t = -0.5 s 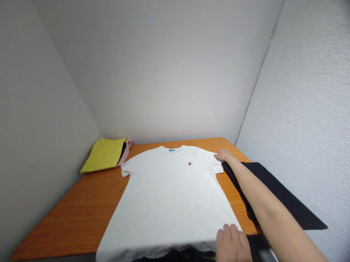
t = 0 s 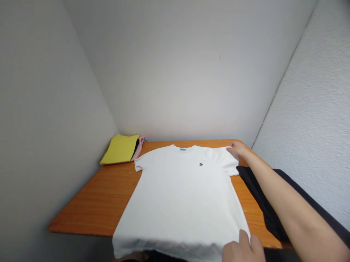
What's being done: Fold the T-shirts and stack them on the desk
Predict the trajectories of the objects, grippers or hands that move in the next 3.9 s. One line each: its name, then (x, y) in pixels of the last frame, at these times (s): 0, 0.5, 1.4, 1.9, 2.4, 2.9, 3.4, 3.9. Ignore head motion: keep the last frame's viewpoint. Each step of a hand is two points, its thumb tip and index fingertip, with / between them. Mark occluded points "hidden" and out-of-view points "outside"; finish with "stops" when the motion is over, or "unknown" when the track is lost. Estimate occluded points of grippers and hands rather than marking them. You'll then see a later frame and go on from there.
white T-shirt: (183, 194) (183, 197) (162, 206) (174, 196) (180, 193) (176, 186) (175, 189) (183, 186)
right hand: (228, 148)/(229, 149) (220, 141)/(221, 143) (141, 145)/(144, 146) (171, 164)/(173, 156) (165, 165)/(170, 155) (163, 167)/(169, 156) (163, 169)/(168, 158) (152, 195)/(158, 183)

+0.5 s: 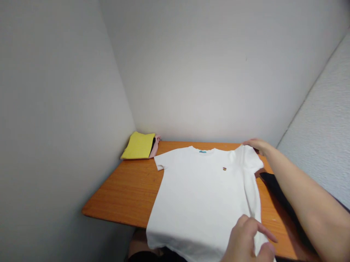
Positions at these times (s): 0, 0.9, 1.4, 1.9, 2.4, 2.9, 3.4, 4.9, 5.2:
white T-shirt: (203, 196) (183, 203) (190, 195) (197, 193) (193, 185) (193, 188) (204, 186) (202, 196) (203, 198)
left hand: (267, 253)/(273, 242) (150, 237)/(150, 227) unknown
right hand: (242, 143)/(243, 146) (160, 142)/(162, 144) (188, 163)/(190, 156) (183, 164)/(187, 155) (181, 166)/(186, 155) (181, 167)/(186, 157) (175, 192)/(179, 180) (193, 170)/(194, 160) (218, 195)/(213, 176)

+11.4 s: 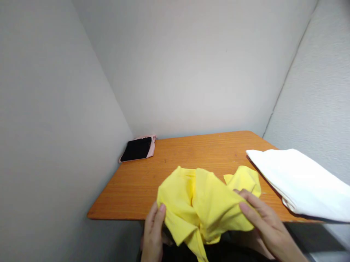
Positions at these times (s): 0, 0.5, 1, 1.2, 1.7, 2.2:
yellow T-shirt: (203, 204) (208, 194) (213, 181) (203, 175) (199, 179) (198, 179)

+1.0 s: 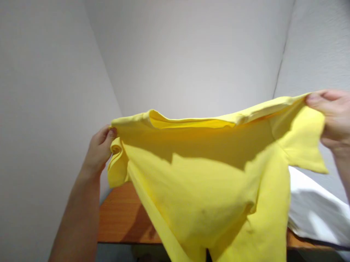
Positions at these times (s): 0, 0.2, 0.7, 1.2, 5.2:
yellow T-shirt: (208, 189) (201, 187) (198, 193) (197, 194) (197, 201)
left hand: (120, 128)/(124, 129) (152, 135)/(151, 135) (178, 181)/(175, 174) (167, 166)/(162, 164) (160, 220)/(160, 234)
right hand: (329, 100)/(294, 123) (237, 118)/(241, 121) (216, 186)/(217, 175) (216, 164)/(218, 157) (186, 164)/(187, 158)

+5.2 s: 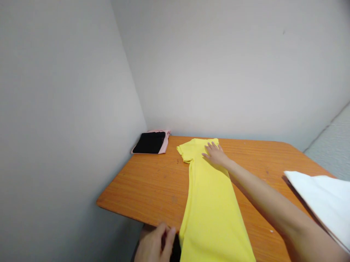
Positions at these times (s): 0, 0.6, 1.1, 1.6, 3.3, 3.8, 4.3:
yellow T-shirt: (211, 196) (207, 186) (209, 187) (207, 193) (214, 220) (217, 220) (211, 212)
left hand: (172, 215)/(170, 228) (183, 144)/(180, 143) (192, 144)/(193, 142) (197, 150)/(199, 143) (187, 261)/outside outside outside
right hand: (203, 154)/(205, 148) (194, 162)/(195, 162) (208, 151)/(209, 147) (205, 156)/(210, 148) unknown

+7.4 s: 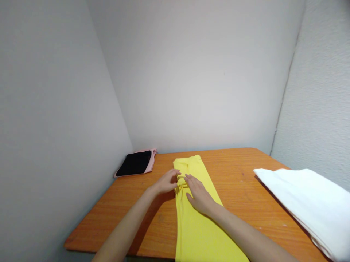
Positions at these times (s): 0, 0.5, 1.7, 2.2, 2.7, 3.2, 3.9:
yellow T-shirt: (200, 215) (202, 219) (203, 222) (208, 239) (212, 214) (214, 197) (324, 204)
left hand: (176, 183)/(182, 174) (175, 188)/(183, 182) outside outside unknown
right hand: (191, 194)/(185, 179) (188, 194)/(184, 183) outside/(228, 259) outside unknown

